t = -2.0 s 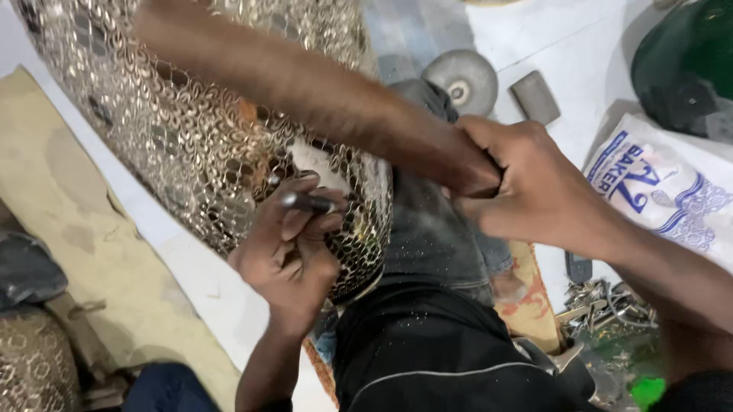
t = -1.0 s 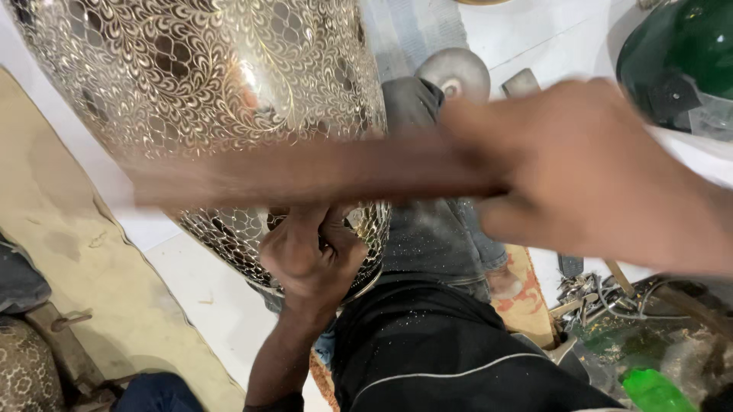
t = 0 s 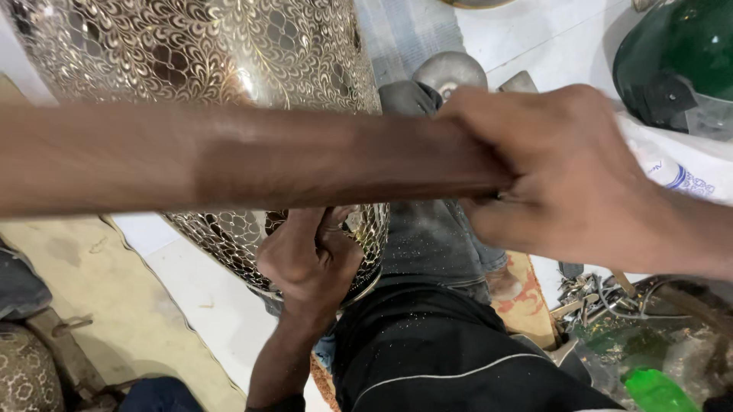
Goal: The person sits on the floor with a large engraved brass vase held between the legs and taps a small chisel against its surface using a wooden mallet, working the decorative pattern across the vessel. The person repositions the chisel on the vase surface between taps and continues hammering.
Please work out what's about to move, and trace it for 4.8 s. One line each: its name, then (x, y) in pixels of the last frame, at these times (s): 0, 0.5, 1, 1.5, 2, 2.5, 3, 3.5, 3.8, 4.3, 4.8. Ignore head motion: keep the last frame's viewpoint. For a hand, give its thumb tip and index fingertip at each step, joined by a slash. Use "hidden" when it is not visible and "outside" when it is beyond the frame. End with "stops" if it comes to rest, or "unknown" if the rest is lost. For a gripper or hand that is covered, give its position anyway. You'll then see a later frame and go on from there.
wooden mallet stick: (275, 158) (297, 157) (268, 143) (312, 143) (460, 79) (473, 138) (335, 134) (315, 175) (276, 183) (317, 190) (267, 188)
small metal chisel: hidden hidden hidden (341, 194) (231, 217) (322, 186) (328, 192) (317, 225) (315, 228) (317, 233) (316, 239)
left hand: (318, 219)/(324, 182) (322, 200)/(324, 182) (321, 213)/(320, 174) (325, 209)/(322, 172) (264, 210)/(232, 186) (319, 194)/(308, 163) (324, 196)/(321, 163) (314, 200)/(318, 188) (316, 199)/(326, 204) (312, 206)/(321, 196) (335, 217)/(325, 208)
right hand: (484, 198)/(463, 149) (498, 187)/(485, 142) (474, 201)/(453, 164) (510, 187)/(497, 136) (449, 166)/(464, 150) (448, 207)/(468, 191) (479, 197)/(461, 144) (500, 207)/(482, 154) (478, 216)/(467, 163) (471, 209)/(457, 162) (483, 223)/(469, 172)

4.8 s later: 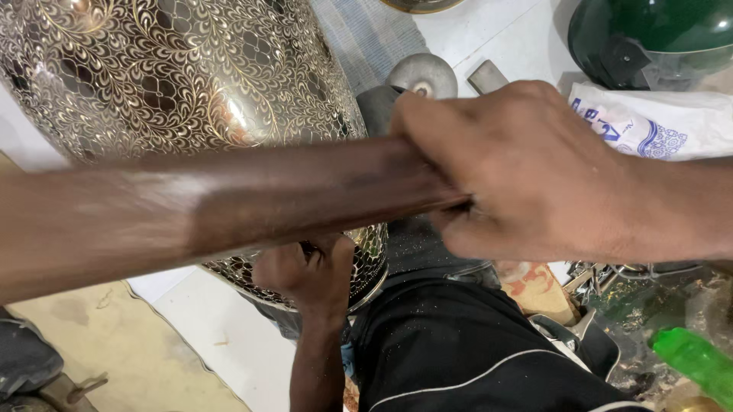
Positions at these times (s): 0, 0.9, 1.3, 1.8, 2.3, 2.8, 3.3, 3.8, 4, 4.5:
wooden mallet stick: (246, 200) (246, 204) (241, 188) (242, 181) (220, 195) (230, 210) (269, 190) (423, 112) (431, 160) (415, 103)
small metal chisel: (307, 248) (304, 244) (300, 241) (295, 246) (292, 249) (295, 255) (293, 250) (129, 310) (187, 282) (187, 294)
left hand: (323, 224)/(311, 216) (295, 218)/(306, 227) (292, 219)/(303, 210) (295, 211)/(292, 198) (291, 227)/(299, 221) (296, 230)/(297, 238) (296, 210)/(291, 206) (161, 299)/(109, 303) (185, 270)/(166, 265) (207, 286)/(172, 283)
right hand: (467, 197)/(442, 148) (458, 193)/(431, 145) (450, 185)/(435, 139) (449, 176)/(423, 141) (439, 183)/(402, 146) (418, 168)/(388, 135) (414, 162)/(383, 129) (409, 182)/(417, 174) (419, 220)/(426, 205) (406, 194)/(416, 173)

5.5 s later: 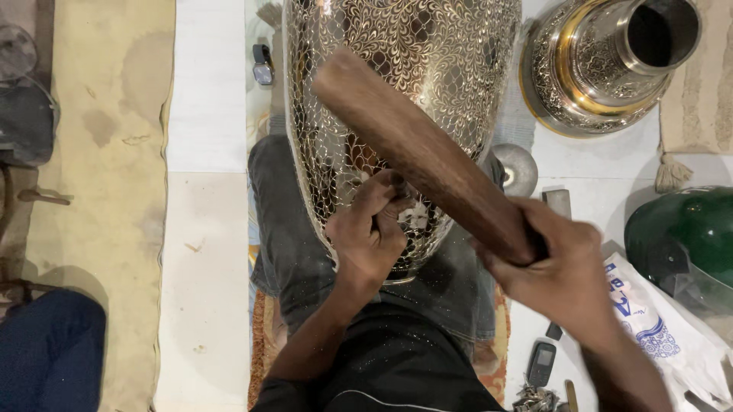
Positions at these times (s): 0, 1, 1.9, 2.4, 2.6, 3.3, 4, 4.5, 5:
wooden mallet stick: (429, 158) (347, 154) (328, 92) (330, 102) (324, 102) (388, 137) (370, 54) (390, 111) (353, 93)
small metal chisel: (397, 192) (369, 210) (385, 179) (388, 179) (389, 179) (397, 181) (400, 172) (387, 175) (376, 191)
left hand: (383, 193)/(392, 170) (382, 189)/(387, 181) (381, 189)/(388, 170) (378, 186)/(386, 168) (373, 188)/(387, 158) (379, 188)/(392, 171) (381, 186)/(391, 163) (371, 186)/(390, 161) (382, 200)/(377, 191)
right hand: (487, 251)/(499, 205) (487, 212)/(469, 156) (481, 190)/(472, 147) (487, 196)/(478, 154) (490, 194)/(477, 156) (498, 187)/(498, 145) (499, 181)/(512, 141) (510, 197)/(511, 157) (494, 191)/(483, 136)

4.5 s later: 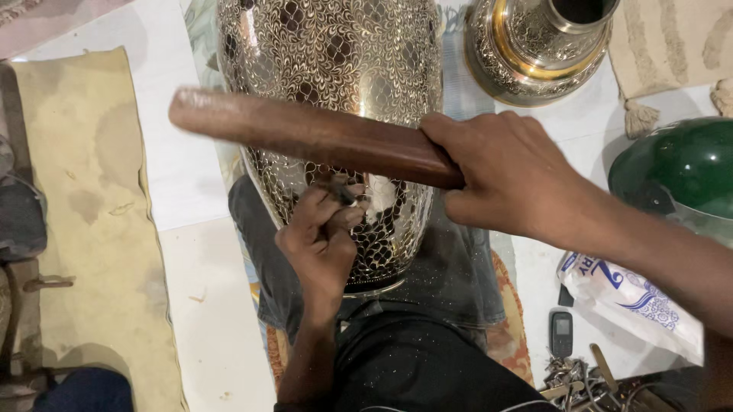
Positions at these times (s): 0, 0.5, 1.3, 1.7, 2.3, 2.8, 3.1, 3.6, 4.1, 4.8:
wooden mallet stick: (326, 137) (283, 132) (309, 209) (236, 171) (298, 196) (261, 194) (270, 155) (306, 210) (333, 192) (487, 221)
small metal chisel: (346, 195) (336, 213) (330, 251) (331, 244) (330, 245) (331, 245) (332, 211) (330, 252) (329, 245) (370, 186)
left hand: (334, 208)/(344, 181) (346, 219)/(336, 214) (337, 228)/(336, 219) (339, 224)/(328, 206) (340, 218)/(337, 204) (340, 226)/(322, 208) (345, 211)/(312, 198) (338, 223)/(337, 226) (341, 217)/(336, 222) (355, 196)/(365, 166)
right hand: (459, 191)/(451, 153) (440, 190)/(416, 141) (432, 211)/(413, 182) (394, 197)/(375, 153) (424, 205)/(408, 170) (433, 220)/(413, 168) (453, 212)/(425, 157) (440, 206)/(404, 169) (453, 196)/(435, 162) (455, 277)/(466, 269)

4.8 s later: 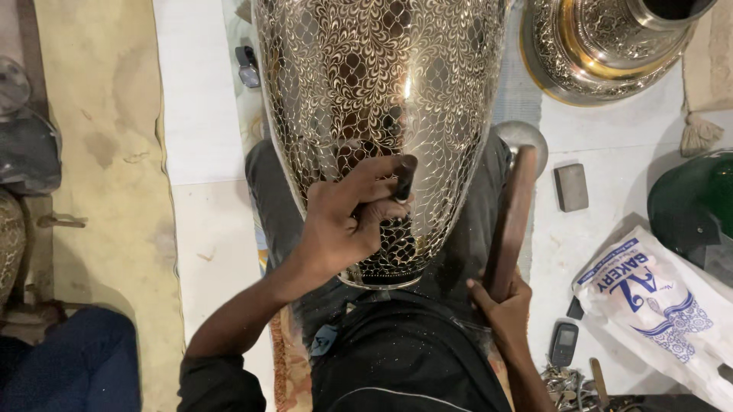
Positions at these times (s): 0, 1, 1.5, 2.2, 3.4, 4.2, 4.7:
wooden mallet stick: (512, 227) (471, 150) (449, 133) (515, 76) (564, 79) (527, 137) (519, 147)
small metal chisel: (404, 183) (421, 182) (423, 177) (429, 169) (437, 170) stops
left hand: (386, 190)/(403, 162) (387, 202)/(421, 157) (396, 201)/(428, 158) (379, 196)/(426, 151) (400, 212)/(438, 149) (396, 187)/(445, 149) (385, 185)/(443, 150)
right hand: (469, 278)/(482, 272) (556, 214)/(568, 192) (530, 205)/(540, 182) (522, 208)/(536, 187) (526, 211)/(544, 196) (531, 236)/(540, 217) (527, 237)/(539, 225)

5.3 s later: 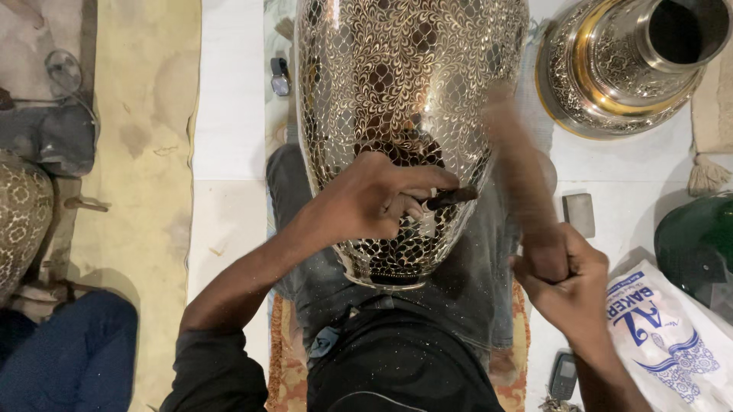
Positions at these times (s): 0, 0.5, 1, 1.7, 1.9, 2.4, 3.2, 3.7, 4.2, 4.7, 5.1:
wooden mallet stick: (525, 185) (644, 168) (607, 156) (594, 162) (519, 181) (569, 194) (493, 204) (542, 182) (528, 187) (571, 204) (588, 208)
small metal chisel: (447, 199) (446, 200) (448, 199) (447, 198) (447, 198) (447, 197) (439, 202) (449, 199) (452, 202) (456, 203) (462, 199)
left hand: (397, 203)/(450, 183) (399, 201)/(450, 188) (398, 205)/(452, 179) (402, 204)/(449, 183) (398, 198)/(451, 177) (398, 194)/(447, 180) (398, 200)/(449, 185) (399, 198)/(451, 187) (401, 198)/(456, 184) (416, 231)/(463, 189) (414, 199)/(472, 185)
right hand: (514, 261)/(529, 253) (518, 255)/(533, 250) (523, 261)/(535, 253) (510, 256)/(527, 249) (519, 255)/(536, 247) (516, 248)/(530, 245) (511, 264)/(523, 256) (512, 264)/(528, 261) (518, 268)/(529, 260) (511, 278)/(529, 278) (516, 271)/(530, 268)

